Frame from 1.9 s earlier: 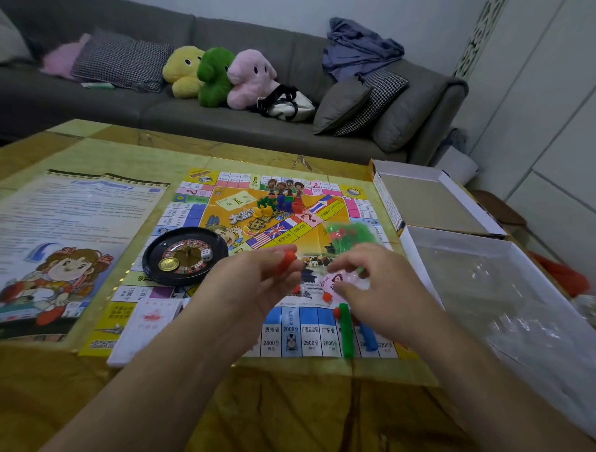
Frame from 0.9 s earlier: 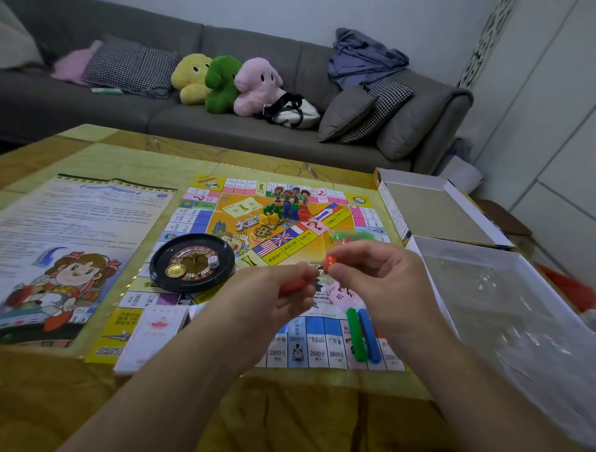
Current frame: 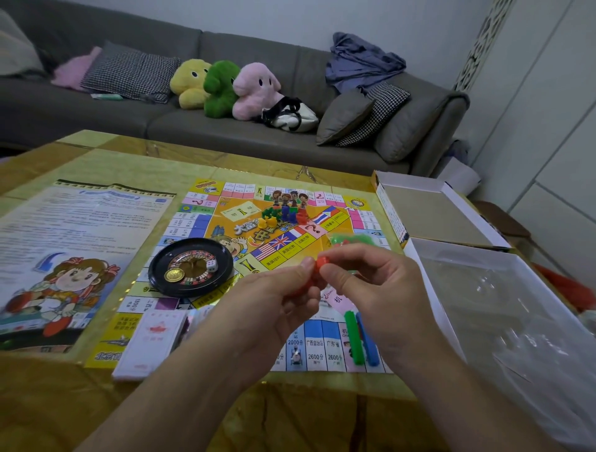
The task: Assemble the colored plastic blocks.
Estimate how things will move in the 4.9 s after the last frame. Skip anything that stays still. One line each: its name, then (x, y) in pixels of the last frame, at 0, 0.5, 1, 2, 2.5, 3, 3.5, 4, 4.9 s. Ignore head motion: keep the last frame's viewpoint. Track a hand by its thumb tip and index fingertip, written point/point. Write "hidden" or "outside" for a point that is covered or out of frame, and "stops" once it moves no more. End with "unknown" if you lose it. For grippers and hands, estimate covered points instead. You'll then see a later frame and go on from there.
red block stick: (307, 281) (312, 269) (318, 268) (315, 278) (314, 282) (324, 287) (306, 284) (311, 285) (321, 286)
small red block: (322, 263) (323, 268) (326, 266) (336, 267) (334, 268) (333, 276) (312, 271) hidden hidden
left hand: (314, 268)/(328, 278) (312, 269)/(318, 265) (319, 274)/(328, 272) (319, 277)/(336, 285) (312, 282)/(329, 286) (318, 289)/(330, 298) (309, 281)/(326, 284) (269, 258)/(281, 272) (318, 296)/(322, 293)
right hand: (325, 270)/(324, 256) (319, 274)/(325, 273) (322, 275)/(329, 274) (339, 270)/(338, 271) (333, 277)/(337, 264) (334, 286)/(339, 272) (321, 281)/(312, 262) (298, 304)/(292, 299) (324, 298)/(331, 277)

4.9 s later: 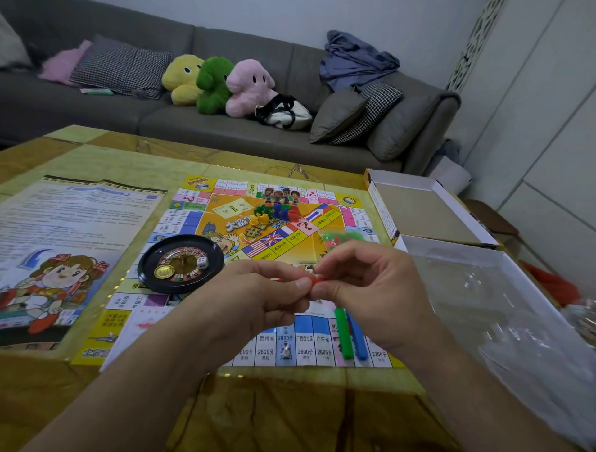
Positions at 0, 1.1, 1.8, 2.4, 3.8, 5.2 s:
red block stick: (310, 281) (292, 273) (295, 277) (297, 275) (233, 279) (270, 265)
small red block: (318, 280) (300, 258) hidden hidden hidden hidden
left hand: (306, 291)/(311, 289) (295, 263)/(309, 266) (296, 263)/(313, 273) (298, 260)/(312, 264) (248, 262)/(252, 265) (299, 272)/(303, 270)
right hand: (312, 293)/(320, 272) (292, 287)/(299, 251) (291, 302)/(299, 266) (286, 299)/(293, 247) (276, 295)/(272, 295) (317, 265)/(319, 260)

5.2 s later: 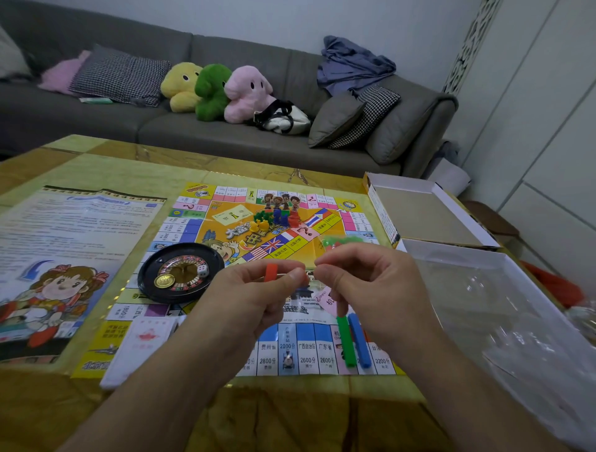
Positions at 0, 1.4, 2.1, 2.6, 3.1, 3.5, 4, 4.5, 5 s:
red block stick: (271, 273) (284, 281) (282, 281) (266, 270) (264, 299) (277, 270) (268, 274) (277, 278) (277, 282)
small red block: hidden (315, 284) (316, 289) (304, 280) (316, 285) (325, 273) (322, 271) hidden hidden
left hand: (300, 280)/(304, 277) (311, 294)/(313, 292) (313, 298)/(320, 297) (295, 282)/(300, 282) (267, 302)/(275, 293) (310, 279)/(312, 274) (314, 283)/(315, 279) (331, 293)/(328, 282) (310, 290)/(304, 302)
right hand: (318, 273)/(320, 267) (316, 294)/(309, 279) (313, 294)/(310, 288) (302, 288)/(299, 277) (315, 291)/(310, 286) (320, 281)/(324, 269) (319, 281)/(322, 265) (322, 292)/(315, 286) (310, 300)/(307, 294)

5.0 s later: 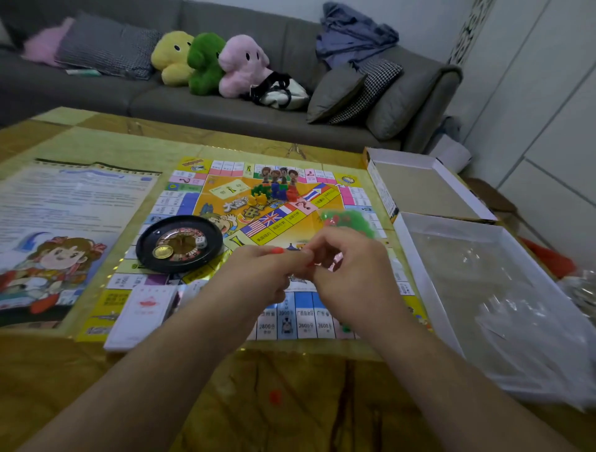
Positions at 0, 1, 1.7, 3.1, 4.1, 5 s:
red block stick: (276, 252) (258, 240) (281, 244) (327, 251) (302, 266) (394, 261)
small red block: hidden (327, 266) (329, 236) (335, 241) hidden hidden
left hand: (308, 259)/(303, 271) (300, 249)/(304, 240) (326, 246)/(333, 244) (330, 274)/(334, 282) (308, 231)/(316, 263) (317, 284)/(320, 288)
right hand: (308, 269)/(306, 262) (332, 263)/(328, 254) (338, 242)/(329, 235) (336, 250)/(339, 236) (290, 308)/(290, 240) (394, 280)/(373, 236)

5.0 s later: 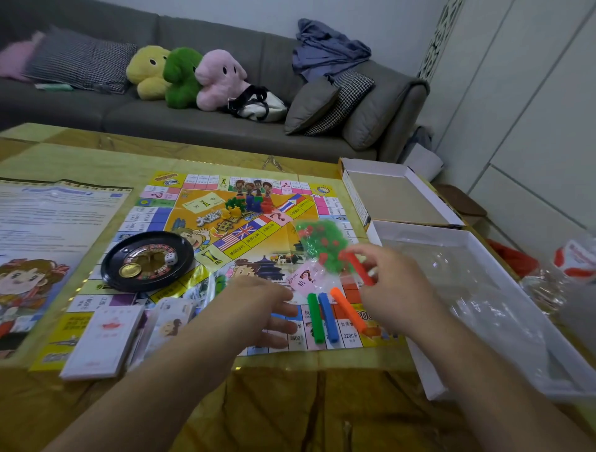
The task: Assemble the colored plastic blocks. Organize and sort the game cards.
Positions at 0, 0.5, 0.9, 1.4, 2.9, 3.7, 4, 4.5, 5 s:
red block stick: (359, 268) (351, 294) (313, 305) (273, 243) stops
green block stick: (316, 318) (320, 317) (289, 304) hidden (254, 238) stops
blue block stick: (329, 317) (329, 317) (298, 309) (259, 244) (261, 239) stops
orange block stick: (348, 309) (345, 307) (306, 308) (265, 246) (268, 239) stops
deck of game cards: (103, 341) (103, 341) (103, 341) (103, 341) (103, 341) (123, 323) (119, 330) (128, 315) (130, 316)
stack of play money: (162, 331) (162, 331) (162, 331) hidden (112, 358) (127, 371) (119, 357) stops
left hand: (286, 295)/(289, 298) (311, 321)/(320, 312) (289, 342)/(291, 303) (251, 259)/(248, 250) (106, 281)/(123, 277) (147, 335)/(101, 323) (139, 342)/(102, 332) (144, 347)/(99, 315) (145, 329)/(98, 309)
right hand: (363, 287)/(342, 245) (352, 300)/(348, 291) (316, 325)/(314, 319) (276, 254)/(279, 256) (132, 385)/(170, 342) (146, 349)/(198, 328) (184, 307)/(216, 311) (198, 307)/(224, 312) (198, 312)/(219, 313)

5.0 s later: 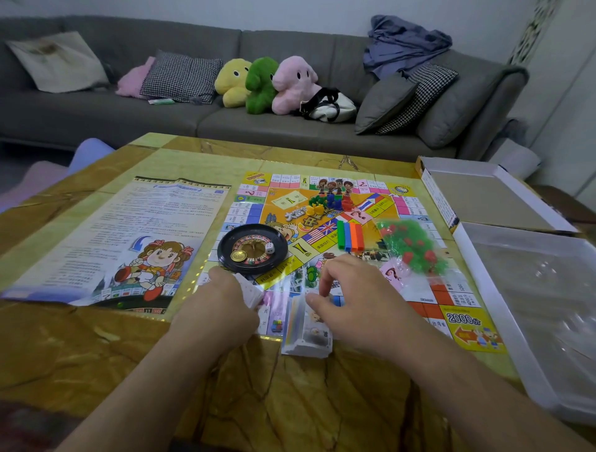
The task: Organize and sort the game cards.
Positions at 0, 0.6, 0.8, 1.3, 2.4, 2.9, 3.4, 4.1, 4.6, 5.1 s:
deck of game cards: (246, 293) (204, 271) (191, 254) (193, 250) (218, 230) (196, 252) (270, 247) (324, 275) (322, 277) (321, 266)
loose orange game cards: hidden (230, 316) (229, 320) (267, 278) hidden hidden hidden hidden hidden hidden
loose orange game cards: hidden hidden hidden (219, 324) (231, 323) (219, 328) (300, 283) hidden hidden hidden
left hand: (255, 305)/(223, 284) (231, 241)/(229, 260) (211, 235)/(228, 249) (206, 229)/(230, 240) (252, 240)/(245, 245) (225, 237)/(229, 243) (291, 257)/(293, 260) (355, 249)/(368, 263) (334, 265)/(351, 270) (334, 257)/(336, 249)
right hand: (306, 294)/(324, 297) (221, 323)/(252, 289) (215, 332)/(251, 283) (274, 281)/(270, 262) (284, 292)/(286, 273) (217, 344)/(238, 301) (298, 305)/(298, 261) (294, 326)/(310, 222) (305, 313)/(307, 245) (341, 254)/(343, 252)

